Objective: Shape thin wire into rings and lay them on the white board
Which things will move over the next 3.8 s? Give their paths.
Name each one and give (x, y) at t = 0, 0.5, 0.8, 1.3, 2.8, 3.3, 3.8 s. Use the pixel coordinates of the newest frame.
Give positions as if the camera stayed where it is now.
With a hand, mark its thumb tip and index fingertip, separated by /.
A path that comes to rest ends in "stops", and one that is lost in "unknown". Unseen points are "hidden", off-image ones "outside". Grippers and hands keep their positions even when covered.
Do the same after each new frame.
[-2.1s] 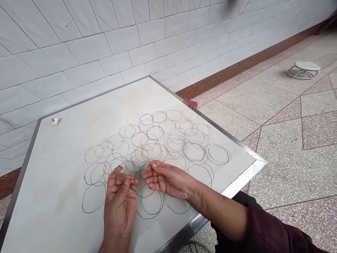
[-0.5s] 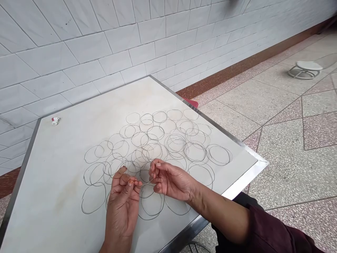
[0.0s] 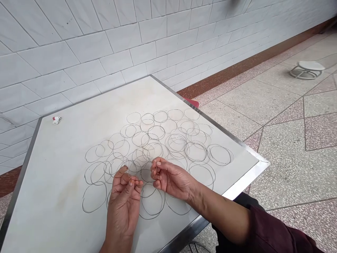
thin wire ring: (140, 167) (139, 166) (136, 168) (137, 167) (132, 170) (136, 171) (137, 169)
left hand: (135, 179)/(125, 167) (132, 178)/(122, 168) (130, 177)/(121, 169) (129, 178)/(120, 169) (131, 179)/(121, 173) (129, 180)/(122, 168) (130, 180)/(124, 168)
right hand: (155, 163)/(155, 167) (155, 165)/(152, 168) (147, 178)/(147, 177) (150, 172)/(150, 174) (147, 181)/(145, 187) (152, 180)/(151, 187) (154, 180)/(151, 184)

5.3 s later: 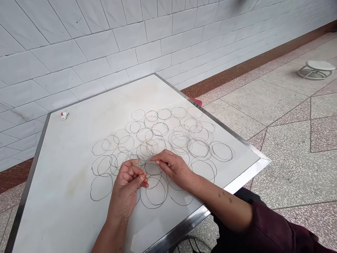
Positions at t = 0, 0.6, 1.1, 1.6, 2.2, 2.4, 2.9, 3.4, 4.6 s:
left hand: (146, 173)/(138, 163) (147, 174)/(139, 164) (151, 175)/(143, 162) (151, 174)/(145, 162) (145, 170)/(144, 161) (150, 173)/(149, 165) (143, 169)/(149, 167) (143, 169)/(150, 168) (143, 171)/(147, 164)
right hand: (158, 161)/(151, 161) (160, 163)/(150, 165) (153, 169)/(148, 172) (153, 171)/(150, 173) (155, 165)/(153, 168) (160, 159)/(156, 161) (156, 164)/(155, 166) (157, 164)/(153, 167) (159, 164)/(154, 166)

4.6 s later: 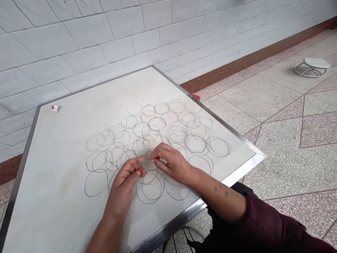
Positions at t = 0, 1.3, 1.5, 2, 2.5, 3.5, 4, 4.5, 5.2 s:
thin wire ring: (144, 171) (145, 170) (145, 170) (146, 170) (147, 167) (140, 156) stops
left hand: (139, 167)/(143, 160) (144, 167)/(145, 158) (146, 170)/(147, 158) (147, 170)/(146, 158) (149, 173)/(147, 156) (136, 168)/(127, 155) (136, 172)/(125, 160) (134, 171)/(127, 159) (132, 170)/(123, 156)
right hand: (156, 159)/(150, 162) (150, 169)/(147, 171) (150, 171)/(148, 173) (150, 171)/(149, 173) (150, 171)/(150, 163) (152, 161)/(150, 158) (150, 163)/(149, 163) stops

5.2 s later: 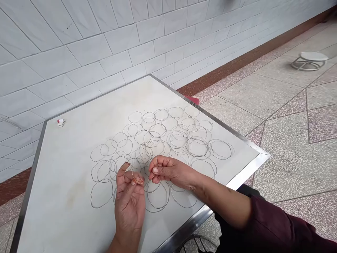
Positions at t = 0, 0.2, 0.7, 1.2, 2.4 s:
left hand: (136, 179)/(127, 165) (135, 176)/(126, 164) (133, 173)/(122, 165) (131, 175)/(121, 166) (131, 172)/(123, 164)
right hand: (152, 170)/(151, 171) (152, 170)/(150, 170) (148, 174)/(143, 173) (153, 166)/(147, 171) (152, 166)/(148, 167)

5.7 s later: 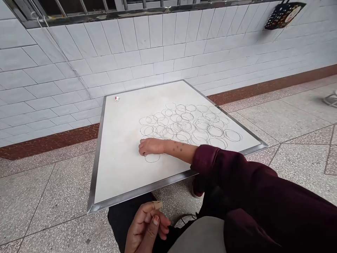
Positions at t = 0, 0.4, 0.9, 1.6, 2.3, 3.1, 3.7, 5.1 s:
thin wire ring: (152, 155) (150, 157) (170, 153) (192, 151) (208, 146) (202, 151) (200, 154) (195, 151)
left hand: (158, 210)/(162, 204) (150, 165)/(148, 159) (166, 152)/(165, 153) (190, 144)/(189, 147) (204, 141)/(203, 143) (204, 147)/(196, 143) (204, 157)/(197, 148) (196, 154)/(182, 146)
right hand: (144, 154)/(146, 156) (149, 149)/(148, 151) (168, 150)/(168, 152) (194, 145)/(191, 145) (210, 141)/(205, 141) (204, 149)/(200, 150) (203, 159)/(201, 162) (199, 143)/(196, 148)

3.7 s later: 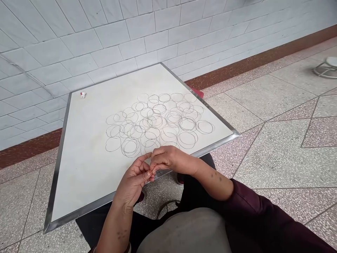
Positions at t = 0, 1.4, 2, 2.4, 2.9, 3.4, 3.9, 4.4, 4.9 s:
thin wire ring: (151, 165) (148, 161) (148, 162) (141, 161) (141, 158) stops
left hand: (153, 169)/(153, 155) (145, 166)/(137, 155) (142, 167)/(133, 155) (136, 165)/(125, 155) (136, 163)/(126, 153) (135, 161)/(126, 152) (134, 161)/(124, 153) (134, 162)/(126, 155) (135, 162)/(126, 155)
right hand: (152, 172)/(152, 173) (151, 152)/(151, 156) (154, 144)/(149, 152) (155, 150)/(152, 157) (152, 152)/(152, 154) (152, 150)/(151, 153) (154, 154)/(151, 156) (153, 157)/(153, 156) (152, 158)/(153, 157)

